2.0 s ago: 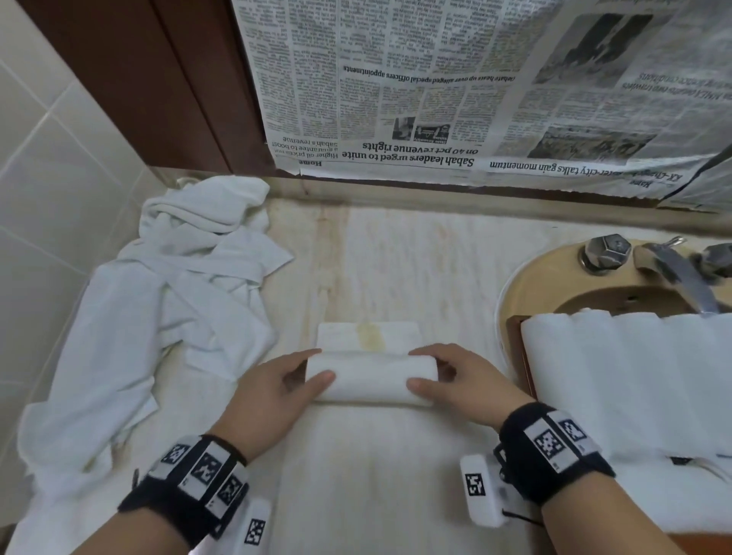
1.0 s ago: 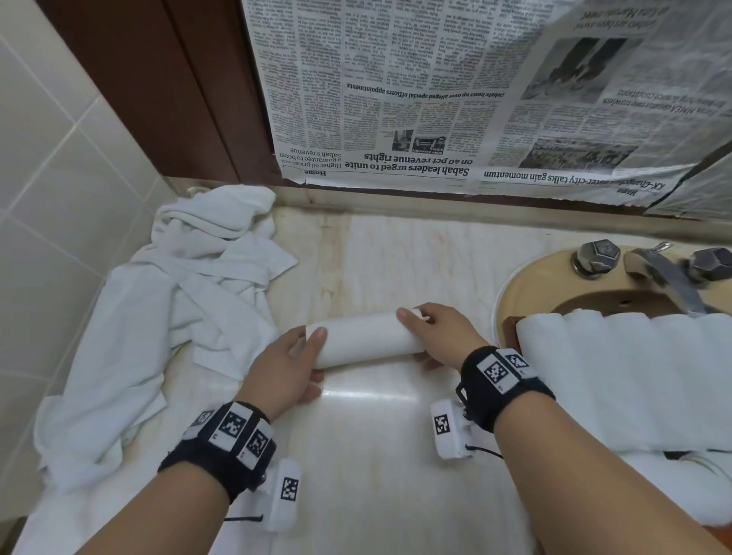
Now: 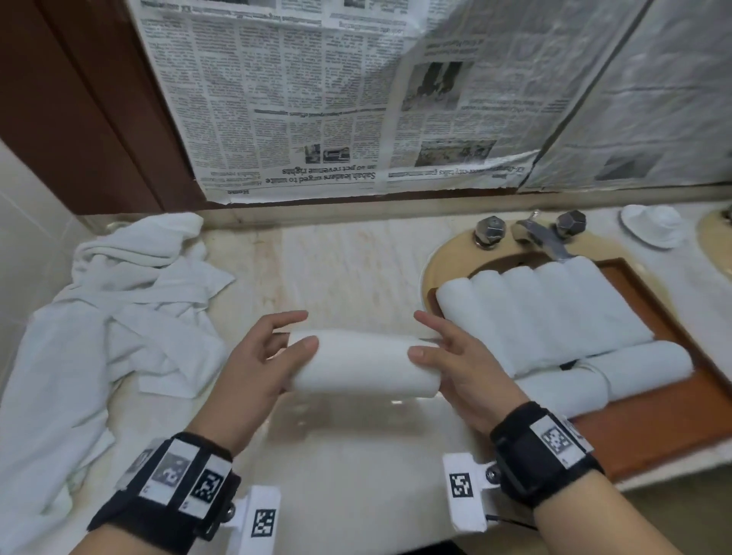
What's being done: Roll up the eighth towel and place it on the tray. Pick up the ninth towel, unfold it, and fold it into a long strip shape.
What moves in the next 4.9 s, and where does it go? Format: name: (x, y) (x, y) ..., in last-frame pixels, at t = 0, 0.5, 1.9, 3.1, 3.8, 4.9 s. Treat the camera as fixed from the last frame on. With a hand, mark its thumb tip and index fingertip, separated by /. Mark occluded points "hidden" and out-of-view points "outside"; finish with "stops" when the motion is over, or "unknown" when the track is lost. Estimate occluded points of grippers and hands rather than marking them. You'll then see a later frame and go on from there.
white towel with yellow stain: (364, 364) (550, 432) (582, 455) hidden hidden hidden
white towel with small label: (143, 320) (143, 320) (143, 320) (143, 320) (127, 326) outside
left hand: (318, 341)/(312, 318) (548, 441)/(507, 409) (592, 504)/(542, 439) (251, 443)/(201, 426) (102, 422)/(31, 405) unknown
right hand: (409, 357)/(416, 317) (600, 404)/(589, 398) (632, 437)/(621, 417) (376, 431)/(370, 398) (174, 316)/(175, 316) (418, 463)/(443, 461)

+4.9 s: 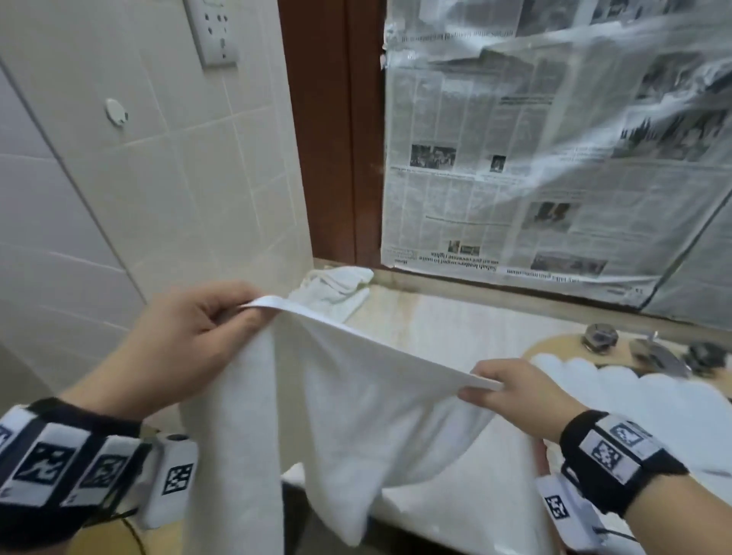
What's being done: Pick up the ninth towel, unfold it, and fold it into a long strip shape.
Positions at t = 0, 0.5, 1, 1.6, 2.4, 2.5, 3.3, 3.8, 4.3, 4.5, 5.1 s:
white towel with small label: (343, 418) (402, 529) (477, 552) (411, 476) (426, 386) (427, 377) (421, 375) (437, 371) (420, 372) (416, 374) (404, 407)
left hand: (276, 306)/(280, 321) (320, 478)/(321, 466) (416, 468)/(407, 467) (331, 360)/(324, 360) (372, 259)/(364, 262) (382, 244)/(375, 248) (514, 395)/(492, 396) (499, 382)/(488, 387) (396, 368)/(390, 372) (398, 390)/(395, 388) (344, 473)/(361, 450)
right hand: (461, 395)/(477, 403) (415, 431)/(419, 439) (438, 465)/(448, 479) (549, 496)/(550, 509) (517, 281)/(526, 291) (515, 267)/(521, 274) (497, 315)/(499, 321) (506, 299)/(505, 308) (405, 313)/(405, 304) stops

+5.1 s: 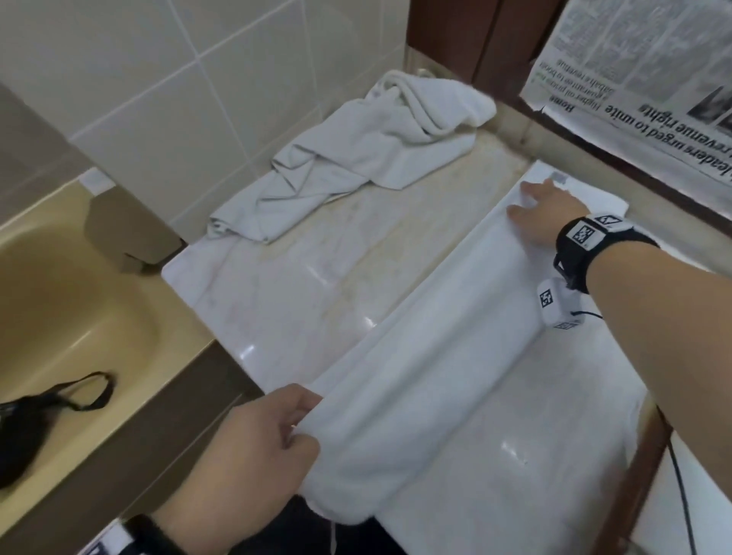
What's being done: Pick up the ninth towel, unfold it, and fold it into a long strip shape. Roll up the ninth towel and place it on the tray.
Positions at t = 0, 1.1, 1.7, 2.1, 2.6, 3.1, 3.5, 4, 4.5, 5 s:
white towel with small label: (440, 349) (459, 329) (451, 331) (453, 330) (451, 337) (453, 339) (450, 332) (453, 336) stops
left hand: (295, 447)/(331, 429) (437, 446)/(386, 335) (426, 420)/(383, 334) (428, 417)/(383, 331) (409, 430)/(379, 341) (418, 412)/(389, 322) (306, 472)/(337, 426) (309, 445)/(327, 436) (335, 431)/(326, 415) (339, 448)/(339, 433)
right hand: (515, 206)/(525, 186) (520, 207)/(567, 189) (478, 250)/(539, 232) (519, 205)/(566, 193) (463, 261)/(516, 223) (475, 266)/(519, 221) (354, 499)/(405, 415) (370, 516)/(375, 476) (376, 490)/(399, 485) (373, 493)/(376, 483)

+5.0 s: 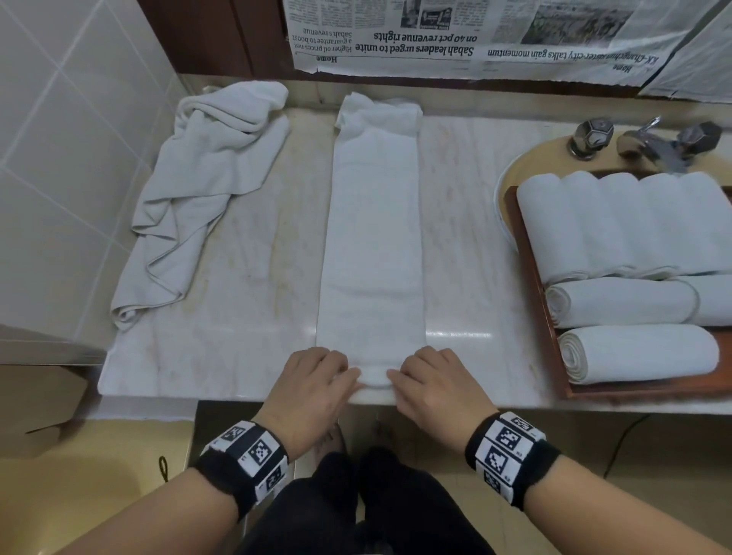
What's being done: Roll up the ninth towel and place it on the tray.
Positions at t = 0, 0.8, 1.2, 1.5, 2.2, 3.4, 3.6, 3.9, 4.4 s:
white towel with small label: (374, 246) (374, 240) (375, 234) (376, 230) (374, 217) (374, 193) (375, 192) (379, 209) (376, 207)
left hand: (358, 381)/(351, 375) (357, 355)/(345, 361) (354, 349)/(351, 344) (359, 326)/(353, 327) (354, 307)/(347, 311) (343, 268)/(344, 266) (354, 296)/(348, 271) (358, 296)/(358, 283) (350, 264)/(342, 263)
right hand: (402, 387)/(399, 382) (401, 366)/(396, 358) (397, 345)/(386, 337) (409, 340)/(389, 331) (400, 305)/(396, 302) (395, 293)/(402, 270) (396, 276)/(403, 269) (406, 289)/(423, 287) (396, 294)/(403, 276)

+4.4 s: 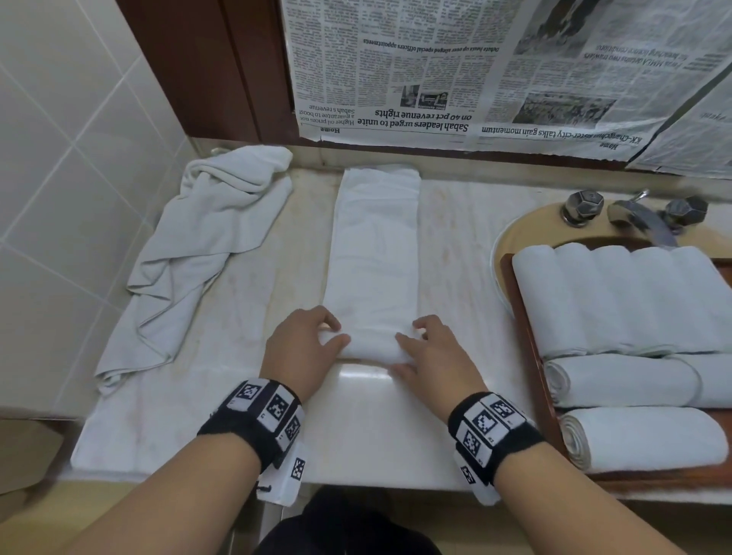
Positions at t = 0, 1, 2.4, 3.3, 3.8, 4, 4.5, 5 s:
white towel with small label: (373, 275) (375, 251) (378, 224) (373, 297) (371, 288) (372, 281) (372, 269) (370, 253)
left hand: (345, 333)/(336, 330) (348, 292)/(338, 299) (352, 242)/(347, 248) (343, 319)/(335, 321) (346, 318)/(339, 302) (341, 291)/(336, 291) (353, 283)/(337, 270) (344, 245)/(330, 242)
right hand: (391, 364)/(399, 344) (400, 314)/(405, 305) (399, 260)/(406, 256) (412, 319)/(413, 310) (401, 313)/(402, 299) (405, 288)/(405, 277) (400, 285)/(404, 267) (397, 266)/(404, 249)

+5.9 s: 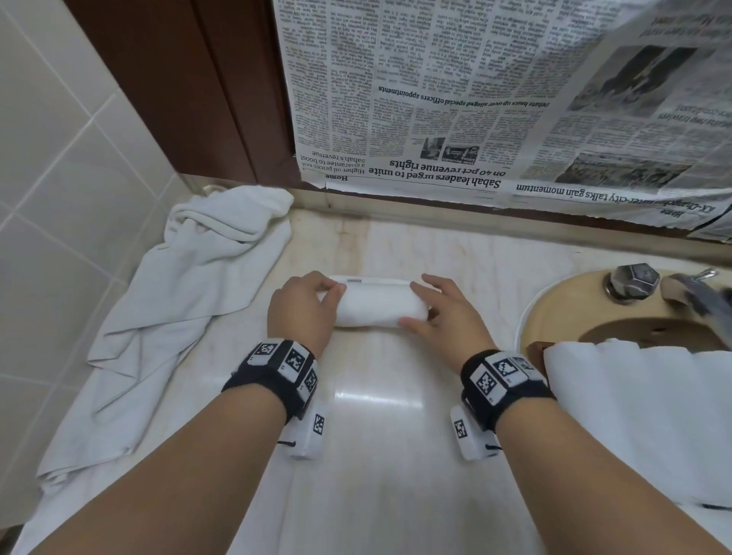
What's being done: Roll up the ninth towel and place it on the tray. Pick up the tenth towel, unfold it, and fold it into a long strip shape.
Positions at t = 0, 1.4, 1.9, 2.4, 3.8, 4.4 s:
white towel with small label: (377, 303) (462, 447) outside outside hidden hidden
crumpled white towel: (172, 303) (172, 303) (172, 303) (172, 303) (172, 303) (155, 305)
left hand: (339, 284)/(335, 288) (426, 443)/(409, 405) outside outside (210, 466)/(158, 443) (144, 454)/(103, 424)
right hand: (401, 318)/(411, 285) (540, 434)/(536, 423) outside outside (400, 463)/(387, 383) (194, 304)/(191, 297)

